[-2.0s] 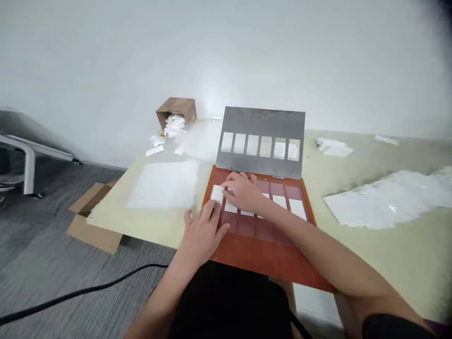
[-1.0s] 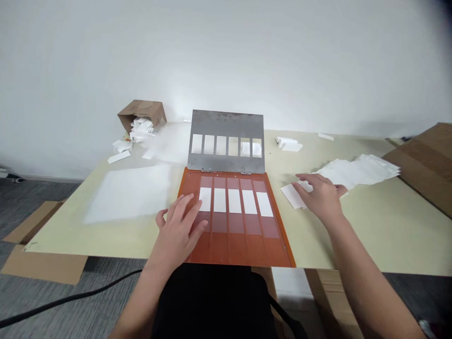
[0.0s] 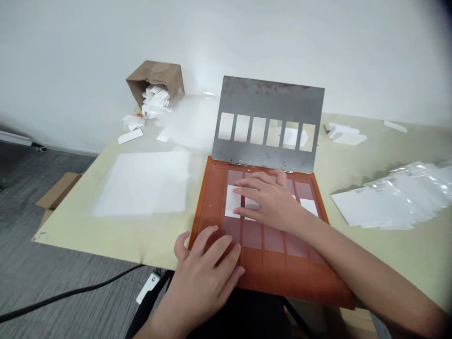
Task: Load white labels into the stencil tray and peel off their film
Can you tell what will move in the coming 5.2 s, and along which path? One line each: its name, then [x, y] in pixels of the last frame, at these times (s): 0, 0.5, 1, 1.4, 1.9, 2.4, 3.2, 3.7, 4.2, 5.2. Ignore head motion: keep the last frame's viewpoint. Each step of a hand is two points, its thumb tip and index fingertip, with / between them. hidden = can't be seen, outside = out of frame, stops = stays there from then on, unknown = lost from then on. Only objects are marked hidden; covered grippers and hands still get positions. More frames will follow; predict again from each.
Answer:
left hand: [240, 264]/[241, 251] [244, 269]/[237, 250] [245, 270]/[238, 250] [245, 271]/[237, 250] [245, 271]/[237, 248] [246, 254]/[236, 223] [250, 244]/[235, 216] [256, 244]/[237, 214] [265, 248]/[242, 214] [263, 246]/[243, 214]
right hand: [234, 207]/[236, 195] [232, 213]/[239, 199] [232, 213]/[238, 199] [232, 213]/[238, 199] [234, 210]/[238, 201] [239, 204]/[238, 202] [236, 200]/[242, 204] [240, 194]/[242, 202] stops

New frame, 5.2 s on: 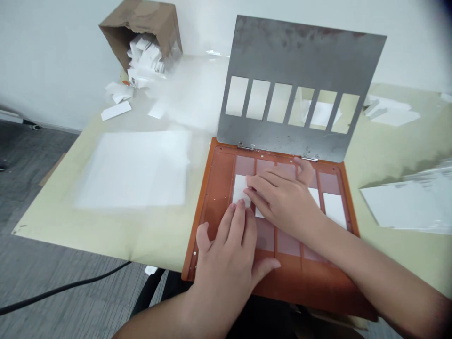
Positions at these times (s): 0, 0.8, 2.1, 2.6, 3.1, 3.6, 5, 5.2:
left hand: [279, 254]/[253, 211] [279, 253]/[251, 210] [281, 252]/[251, 210] [280, 253]/[250, 212] [281, 255]/[250, 211] [280, 254]/[250, 209] [273, 257]/[249, 210] [269, 254]/[249, 211]
right hand: [253, 185]/[251, 192] [252, 181]/[242, 171] [257, 193]/[246, 201] [258, 192]/[246, 205] [260, 193]/[247, 206] [262, 193]/[248, 207] [274, 185]/[252, 200] [264, 182]/[245, 182]

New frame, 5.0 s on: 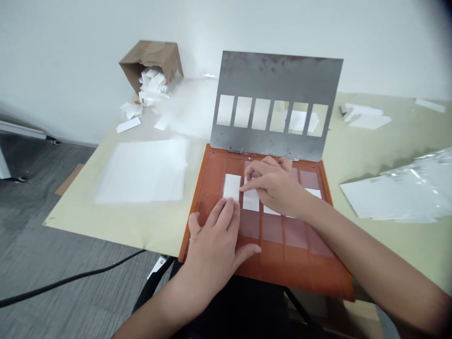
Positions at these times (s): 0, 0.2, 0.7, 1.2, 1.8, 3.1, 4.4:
white label with clear film: [232, 189] [232, 189] [233, 191] [234, 193] [362, 196] [379, 192] [379, 192]
left hand: [257, 242]/[238, 204] [254, 240]/[238, 205] [247, 237]/[235, 206] [248, 240]/[235, 209] [262, 250]/[252, 216] [262, 258]/[256, 239] [270, 267]/[255, 241]
right hand: [258, 182]/[241, 196] [250, 179]/[235, 180] [234, 184]/[235, 180] [234, 179]/[230, 176] [363, 181]/[364, 174] [280, 194]/[278, 193] [250, 201]/[257, 190]

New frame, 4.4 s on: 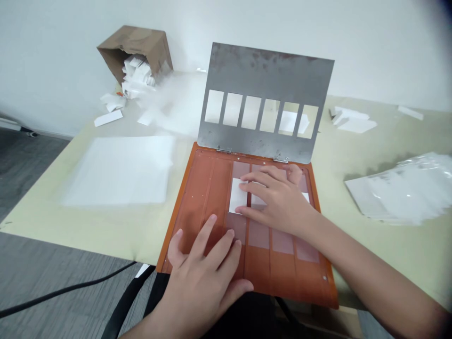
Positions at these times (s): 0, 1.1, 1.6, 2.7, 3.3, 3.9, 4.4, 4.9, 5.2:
left hand: [253, 277]/[240, 247] [257, 247]/[242, 210] [256, 245]/[238, 211] [281, 258]/[242, 210] [281, 258]/[242, 211] [278, 256]/[246, 211] stops
right hand: [236, 204]/[244, 193] [246, 195]/[245, 198] [240, 194]/[247, 197] [243, 185]/[244, 190] [242, 184]/[244, 191] [243, 182]/[245, 190] [252, 174]/[246, 174] [252, 175]/[242, 170] [250, 176]/[245, 176]

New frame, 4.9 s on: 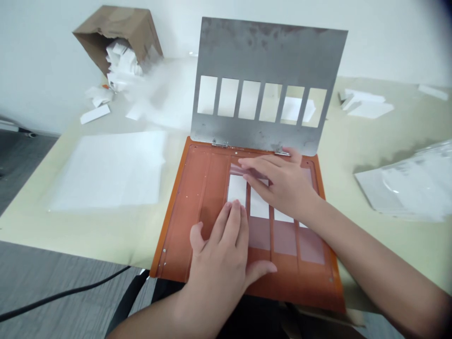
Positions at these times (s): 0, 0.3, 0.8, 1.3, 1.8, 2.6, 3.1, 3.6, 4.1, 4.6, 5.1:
right hand: [251, 171]/[239, 166] [248, 173]/[243, 173] [246, 177]/[241, 181] [247, 179]/[241, 179] [252, 178]/[241, 178] [252, 181]/[239, 177] [257, 172]/[242, 163] [249, 171]/[241, 157] [252, 189]/[244, 199] [256, 191]/[242, 203] [255, 192]/[239, 205]

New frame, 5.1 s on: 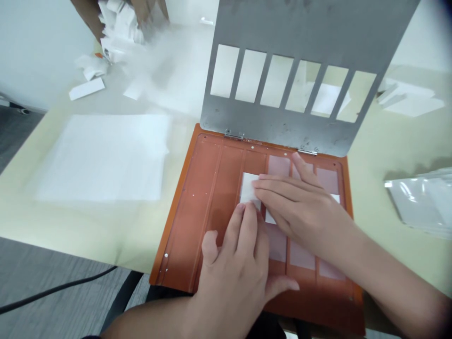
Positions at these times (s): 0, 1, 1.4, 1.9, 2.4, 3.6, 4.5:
white label with clear film: [251, 191] [253, 192] [255, 197] [259, 200] outside outside outside
left hand: [301, 272]/[259, 216] [288, 272]/[257, 211] [283, 267]/[255, 214] [284, 264]/[257, 214] [268, 266]/[245, 237] [292, 283]/[279, 252] [292, 283]/[280, 252]
right hand: [275, 196]/[254, 208] [278, 193]/[248, 193] [286, 188]/[258, 201] [264, 183]/[263, 183] [446, 178]/[416, 173] [279, 219]/[283, 197] [278, 218]/[284, 198]

